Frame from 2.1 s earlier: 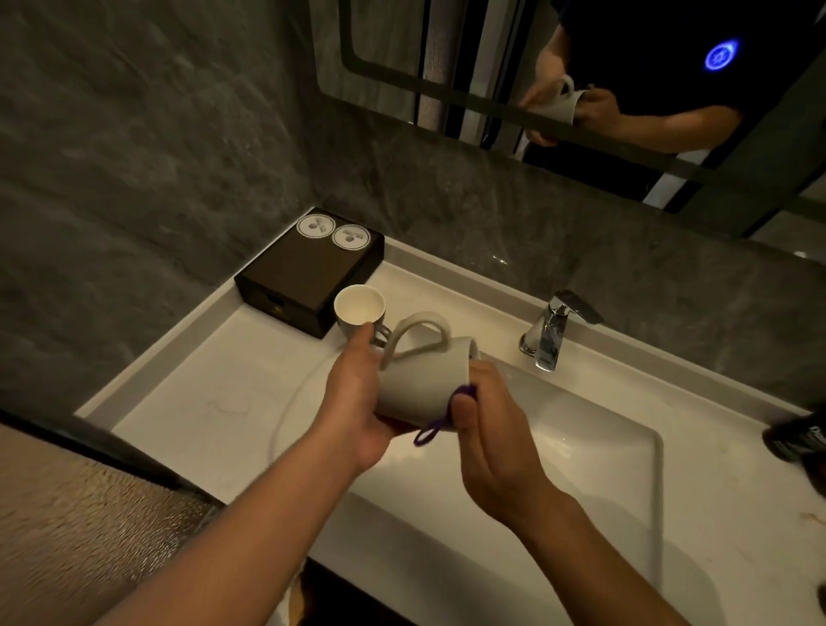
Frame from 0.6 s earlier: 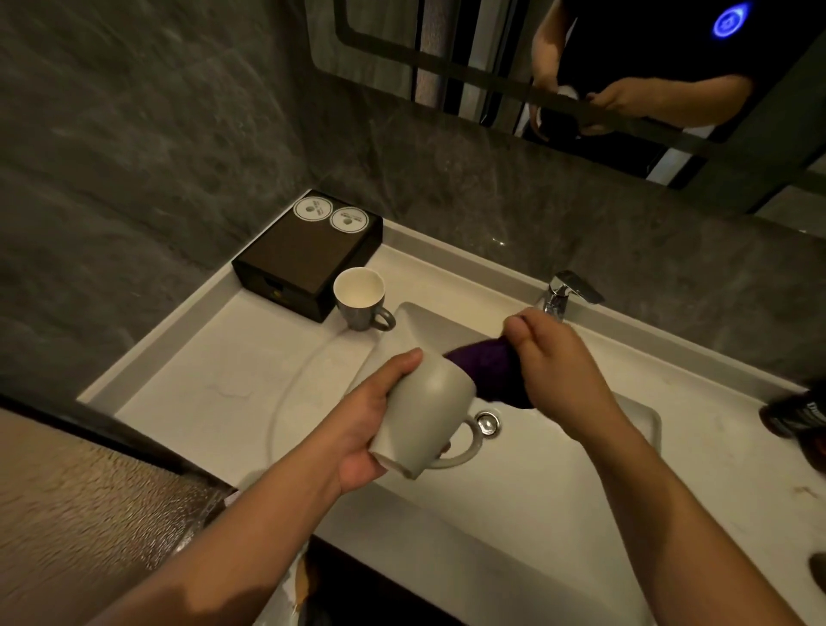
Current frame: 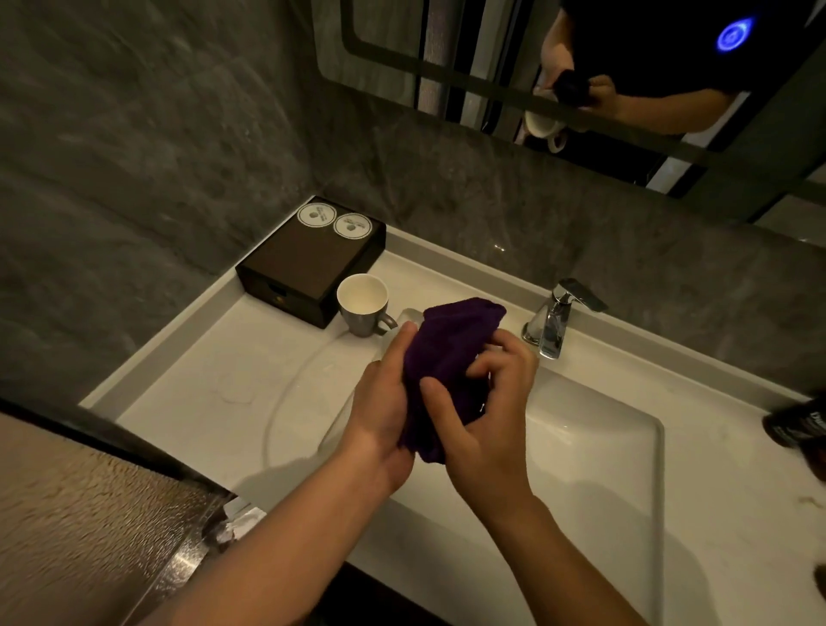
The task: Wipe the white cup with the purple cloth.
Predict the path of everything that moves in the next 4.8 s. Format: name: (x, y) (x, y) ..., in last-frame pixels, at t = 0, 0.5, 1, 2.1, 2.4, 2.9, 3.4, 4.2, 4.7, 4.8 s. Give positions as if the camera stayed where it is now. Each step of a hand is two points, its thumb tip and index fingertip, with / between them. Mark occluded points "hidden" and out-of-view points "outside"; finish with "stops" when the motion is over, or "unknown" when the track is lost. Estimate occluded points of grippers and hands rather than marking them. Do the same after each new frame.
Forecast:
white mug: (413, 381) (415, 354) (422, 385) (432, 349) (446, 366) (430, 348) (448, 360) (490, 345) (477, 327) (466, 315)
purple cloth: (449, 361) (435, 386) (459, 377) (461, 388) (478, 400) (463, 355) (478, 387) (496, 413) (521, 354) (506, 356)
left hand: (413, 327)/(442, 345) (413, 317)/(414, 331) (412, 331)/(427, 333) (417, 302)/(427, 313) (430, 326)/(443, 314) (409, 314)/(438, 321) (463, 355)/(462, 330) (495, 349)/(470, 300) (521, 341)/(450, 303) (504, 328)/(444, 296)
right hand: (430, 376)/(456, 359) (429, 368)/(456, 309) (479, 308)/(446, 330) (487, 357)/(472, 326) (488, 307)/(454, 323) (469, 349)/(492, 296) (510, 321)/(476, 317) (534, 338)/(514, 336) (527, 335)/(499, 330) (510, 331)/(488, 329)

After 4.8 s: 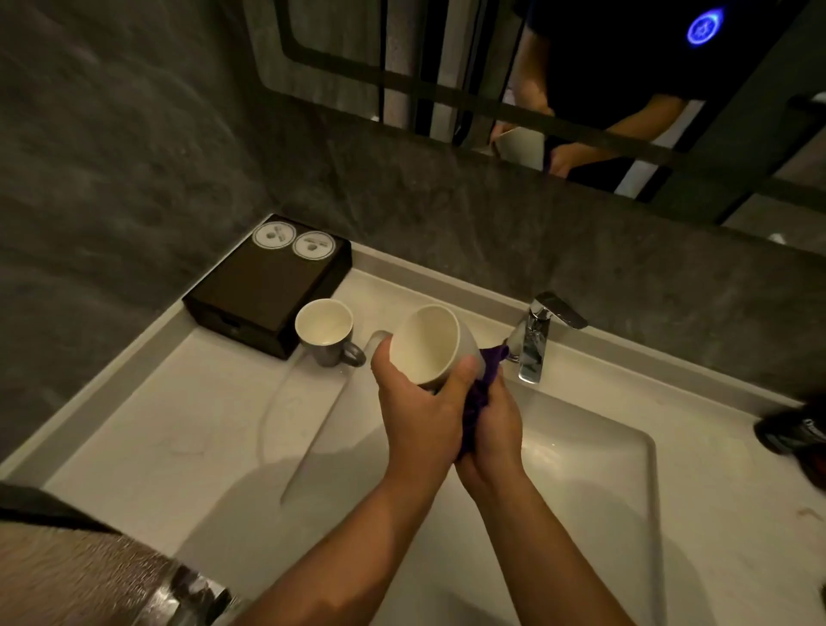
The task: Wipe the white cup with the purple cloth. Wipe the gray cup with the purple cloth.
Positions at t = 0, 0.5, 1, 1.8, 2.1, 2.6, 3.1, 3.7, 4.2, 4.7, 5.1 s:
white mug: (431, 348) (421, 302) stops
dark gray mug with white inside: (327, 332) (327, 332) (327, 332) (324, 330) (335, 338) (359, 355) (374, 394) (351, 406) (332, 401) (304, 404) (285, 417)
purple cloth: (480, 387) (459, 368) (458, 368) (355, 364) (355, 370) (381, 412) (447, 384) (411, 469) (365, 433) (321, 409) (318, 436)
left hand: (474, 362)/(406, 327) (447, 318)/(401, 283) (447, 313)/(401, 277) (337, 354)/(299, 324) (341, 354)/(318, 321) (337, 344)/(341, 314) (333, 372)/(357, 365) (300, 393)/(336, 387) (284, 384)/(319, 384) (266, 388)/(286, 385) (285, 424)/(261, 381)
right hand: (483, 360)/(459, 357) (470, 344)/(478, 332) (468, 343)/(479, 332) (360, 327)/(361, 316) (363, 331)/(353, 317) (400, 351)/(380, 351) (433, 365)/(445, 339) (372, 411)/(344, 419) (366, 403)/(349, 395) (298, 411)/(303, 382) (315, 382)/(295, 414)

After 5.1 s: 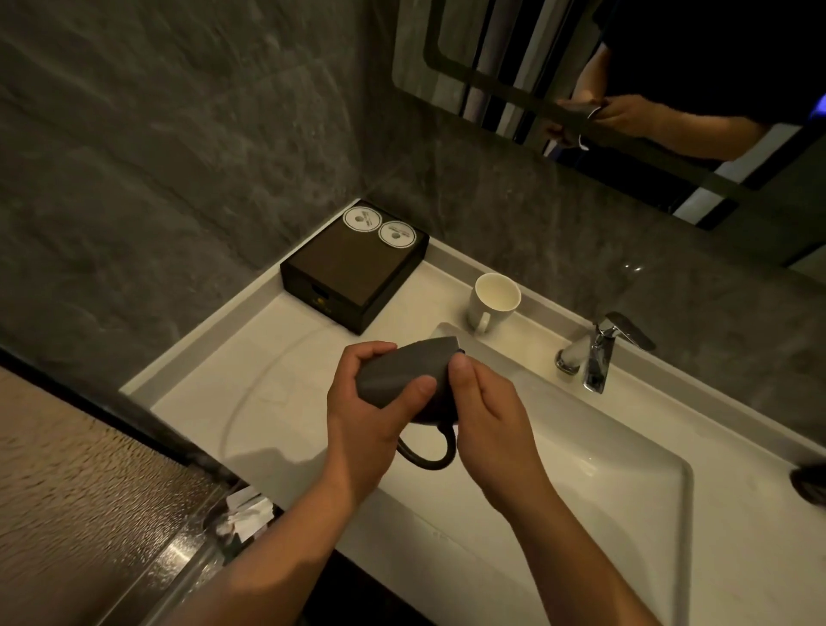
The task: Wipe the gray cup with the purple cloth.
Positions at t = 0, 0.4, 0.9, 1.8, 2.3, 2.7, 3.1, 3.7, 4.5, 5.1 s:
dark gray mug with white inside: (410, 381) (414, 385) (430, 380) (466, 381) (466, 380) (466, 376) (469, 368) (472, 372) (477, 370) (472, 418)
purple cloth: (452, 400) (439, 389) (470, 376) (516, 376) (513, 381) (510, 381) (507, 408) (507, 407) (514, 417) (494, 387)
left hand: (429, 385)/(394, 347) (391, 347)/(409, 360) (393, 323)/(429, 347) (445, 336)/(441, 338) (432, 341)/(458, 351) (439, 338)/(465, 357) (437, 344)/(439, 325) (459, 343)/(453, 329) (468, 347)/(459, 340) (481, 366)/(491, 402)
right hand: (458, 354)/(428, 379) (449, 387)/(431, 394) (477, 368)/(450, 385) (514, 368)/(481, 383) (516, 372)/(484, 380) (497, 382)/(486, 383) (518, 365)/(488, 365) (522, 351)/(492, 363) (528, 355)/(495, 379) (503, 350)/(496, 381)

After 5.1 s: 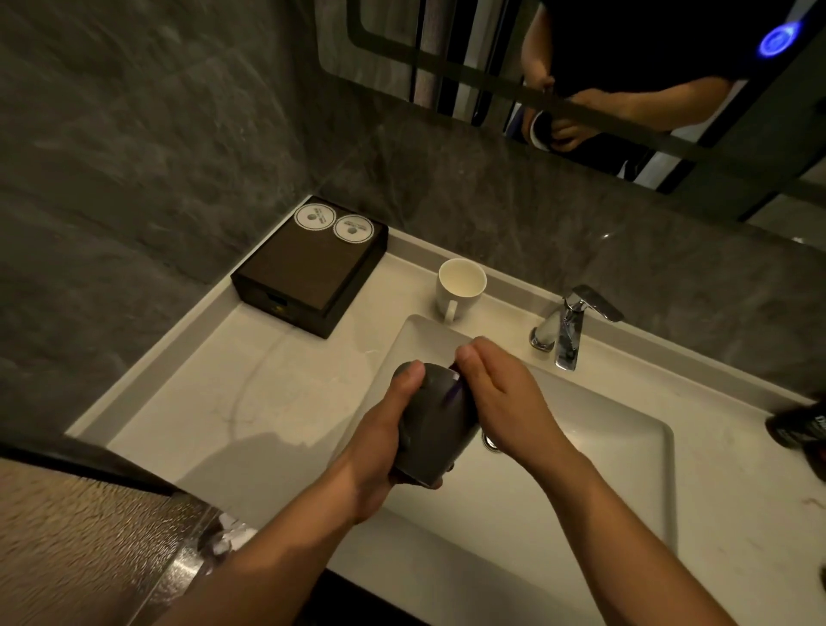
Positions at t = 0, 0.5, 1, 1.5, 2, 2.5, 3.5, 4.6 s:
dark gray mug with white inside: (434, 421) (438, 412) (413, 398) (409, 371) (396, 363) (416, 373) (433, 373) (447, 373)
purple cloth: (454, 385) (478, 365) (456, 367) (443, 351) (433, 343) (454, 370) (486, 374) (460, 424)
left hand: (434, 367)/(456, 399) (396, 357)/(448, 370) (391, 348)/(438, 352) (425, 364)/(426, 343) (405, 355)/(416, 339) (389, 342)/(437, 353) (380, 313)/(401, 322) (462, 369)/(419, 305)
right hand: (460, 344)/(457, 378) (515, 376)/(493, 368) (492, 421)/(458, 423) (436, 359)/(449, 306) (420, 379)/(431, 323) (440, 377)/(478, 323) (483, 378)/(491, 331) (476, 348)/(458, 341)

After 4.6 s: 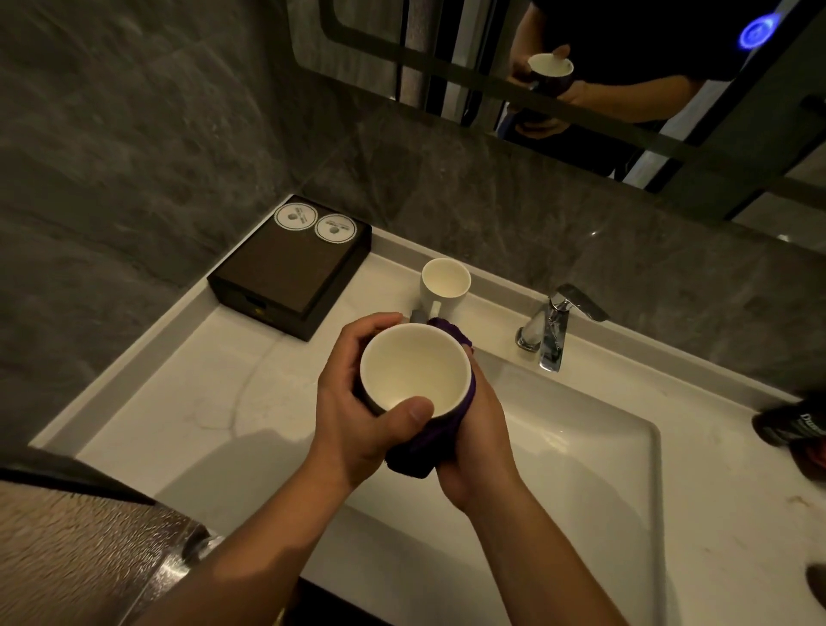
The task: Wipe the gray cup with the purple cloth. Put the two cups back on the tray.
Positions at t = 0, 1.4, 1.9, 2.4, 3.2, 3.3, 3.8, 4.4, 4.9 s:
dark gray mug with white inside: (414, 381) (463, 376) (441, 364) (393, 316) (387, 286) (387, 285) (382, 280) (375, 282) (366, 268)
purple cloth: (432, 432) (487, 394) (470, 394) (458, 352) (490, 315) (491, 316) (494, 334) stops
left hand: (428, 377)/(388, 308) (479, 395)/(444, 325) (454, 352)/(417, 300) (409, 330)/(410, 284) (397, 306)/(402, 255) (398, 306)/(403, 255) (381, 300)/(363, 240) (255, 343)/(224, 315) (261, 339)/(231, 312)
right hand: (452, 352)/(435, 344) (511, 346)/(482, 338) (490, 342)/(461, 339) (477, 320)/(455, 328) (477, 317)/(495, 302) (474, 319)/(495, 303) (400, 316)/(415, 300) (381, 306)/(387, 317) (375, 294)/(381, 302)

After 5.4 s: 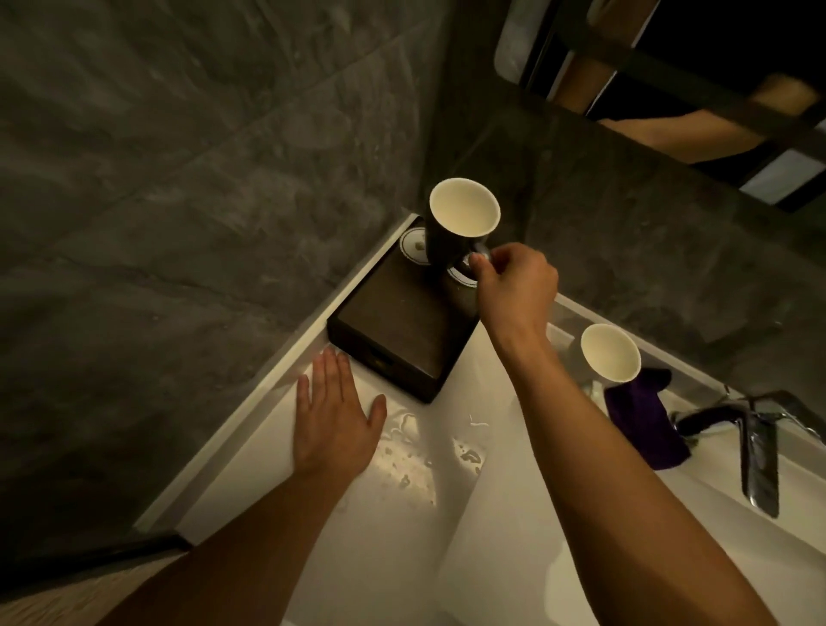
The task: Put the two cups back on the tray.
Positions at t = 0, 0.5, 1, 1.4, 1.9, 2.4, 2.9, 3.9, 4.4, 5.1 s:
white mug: (603, 359) (603, 359) (603, 359) (603, 359) (601, 360) (566, 340) (506, 238) (497, 233) stops
dark gray mug with white inside: (458, 225) (433, 215) stops
right hand: (475, 250)/(480, 258) (446, 233)/(453, 243) (425, 238)/(442, 253) (534, 375)/(554, 378) (588, 386)/(591, 397) (574, 371)/(576, 381) (515, 264)/(517, 276) (440, 252)/(445, 254) (417, 248)/(421, 255) (471, 258)/(481, 255)

